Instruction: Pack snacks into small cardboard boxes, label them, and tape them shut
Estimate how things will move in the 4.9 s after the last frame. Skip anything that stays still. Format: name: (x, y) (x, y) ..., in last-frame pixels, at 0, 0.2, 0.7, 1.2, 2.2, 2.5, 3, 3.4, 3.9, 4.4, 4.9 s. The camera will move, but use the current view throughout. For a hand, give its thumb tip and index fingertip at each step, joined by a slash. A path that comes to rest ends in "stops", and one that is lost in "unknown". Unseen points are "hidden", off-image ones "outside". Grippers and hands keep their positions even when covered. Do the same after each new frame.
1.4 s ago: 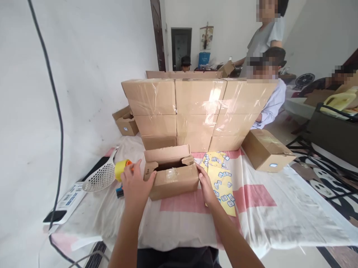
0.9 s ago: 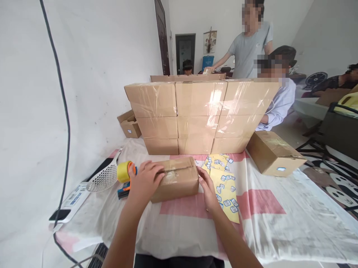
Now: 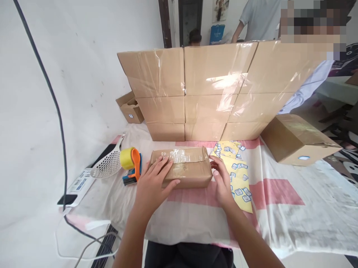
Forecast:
orange and blue tape dispenser with yellow roll: (131, 165) (131, 165) (131, 165) (131, 165) (131, 165) (131, 165) (131, 165) (131, 165) (124, 181) (118, 211) (118, 210)
left hand: (175, 177)/(173, 161) (168, 176)/(171, 165) (130, 194)/(133, 189) (186, 207)/(190, 205) (228, 204)/(231, 191) (224, 207)/(223, 186) (230, 263)/(224, 208) (134, 184)/(122, 176) (131, 192)/(112, 184) (119, 219)/(108, 207) (114, 219)/(105, 209)
right hand: (215, 169)/(211, 159) (230, 166)/(221, 167) (229, 170)/(219, 167) (231, 169)/(223, 169) (256, 176)/(237, 170) (254, 187)/(228, 169) outside/(280, 207) unknown

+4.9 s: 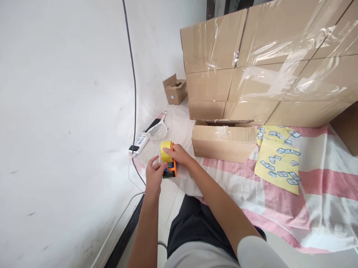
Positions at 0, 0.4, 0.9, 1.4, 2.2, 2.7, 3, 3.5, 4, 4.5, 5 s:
strip of clear tape: hidden hidden hidden hidden hidden (168, 163) (168, 168) (169, 180) (169, 181) (169, 184) (174, 193)
left hand: (168, 162)/(159, 156) (173, 162)/(163, 155) (171, 164)/(161, 162) (168, 163)/(164, 165) (166, 161)/(165, 162) (173, 166)/(167, 167) (173, 176)/(167, 176) (175, 189)/(170, 192) (173, 187)/(167, 193) (175, 193)/(168, 201) (179, 203)/(173, 214)
right hand: (163, 149)/(170, 156) (165, 147)/(171, 154) (165, 145)/(174, 154) (167, 145)/(169, 155) (169, 142)/(166, 151) (171, 141)/(168, 149) (172, 141)/(170, 150) (172, 141)/(172, 150) (169, 142)/(170, 152) (167, 145)/(172, 152) (165, 147)/(169, 152)

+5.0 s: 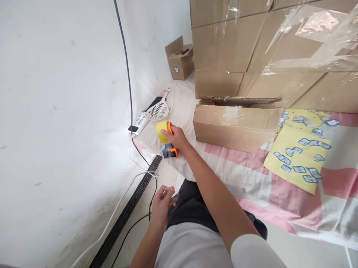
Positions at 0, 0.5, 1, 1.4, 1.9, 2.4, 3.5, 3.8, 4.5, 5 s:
orange and blue tape dispenser with yellow roll: (167, 138) (169, 138) (169, 139) (169, 137) (168, 137) (168, 137) (172, 134) (171, 135) (174, 133) (169, 131)
strip of clear tape: (171, 177) (175, 177) (176, 174) (171, 172) (172, 160) (172, 160) (168, 169) (171, 161) (176, 157) hidden
left hand: (175, 188)/(169, 196) (179, 186)/(174, 194) (179, 183)/(176, 191) (175, 181)/(173, 189) (178, 162)/(176, 167) (176, 161)/(178, 163) (170, 179)/(167, 186) (176, 165)/(174, 171) (178, 162)/(178, 161) (171, 181)/(169, 187)
right hand: (162, 130)/(168, 135) (161, 131)/(162, 133) (159, 129)/(163, 130) (159, 125)/(162, 128) (159, 125)/(163, 128) (158, 125)/(162, 128) (164, 118)/(166, 123) (162, 118)/(166, 123) (168, 115)/(170, 121) (163, 118)/(165, 121)

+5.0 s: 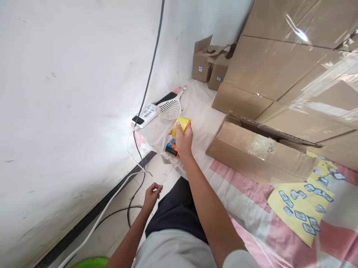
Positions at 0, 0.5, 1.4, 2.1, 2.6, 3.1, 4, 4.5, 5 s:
small cardboard box: (257, 151) (257, 151) (257, 151) (257, 151) (257, 151) (257, 151) (253, 144) stops
strip of clear tape: hidden hidden (220, 181) (230, 204) (267, 183) (254, 146) (256, 143) (253, 143) (244, 140)
left hand: (163, 185)/(160, 191) (152, 189)/(148, 193) (217, 189)/(207, 190) (228, 204)/(217, 198) (255, 193)/(240, 196) (262, 152)/(235, 143) (243, 154)/(229, 157) (238, 154)/(228, 156) (241, 165)/(245, 154)
right hand: (178, 122)/(179, 125) (178, 141)/(178, 144) (266, 195)/(255, 168) (285, 200)/(278, 184) (354, 172)/(355, 147) (278, 121)/(273, 111) (280, 126)/(271, 110) (263, 127)/(254, 129) (323, 145)/(319, 133)

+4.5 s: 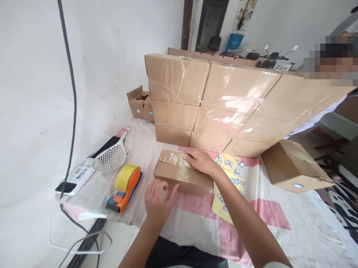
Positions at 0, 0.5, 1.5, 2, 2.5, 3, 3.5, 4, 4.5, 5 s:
small blue-bordered label sticker: hidden hidden (244, 184) (244, 184) (244, 184) (244, 184) (241, 185) (241, 184) (237, 182) (235, 182)
left hand: (175, 184)/(168, 189) (186, 188)/(183, 179) unknown
right hand: (184, 156)/(181, 158) (215, 158)/(213, 151) (248, 188)/(243, 182) (251, 187)/(247, 180) (251, 185)/(247, 178) (250, 186)/(243, 179) (246, 186)/(243, 177) (243, 183)/(242, 185) (240, 183)/(238, 185) (240, 182)/(237, 181)

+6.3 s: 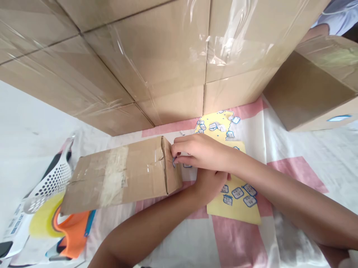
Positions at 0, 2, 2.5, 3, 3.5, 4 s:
small cardboard box: (120, 176) (134, 167) hidden (338, 77) (290, 65) (290, 65)
strip of clear tape: (115, 176) (137, 161) hidden hidden hidden hidden
small blue-bordered label sticker: (175, 162) hidden hidden hidden (293, 65) (293, 65)
right hand: (178, 159)/(178, 162) (189, 217)/(207, 145) unknown

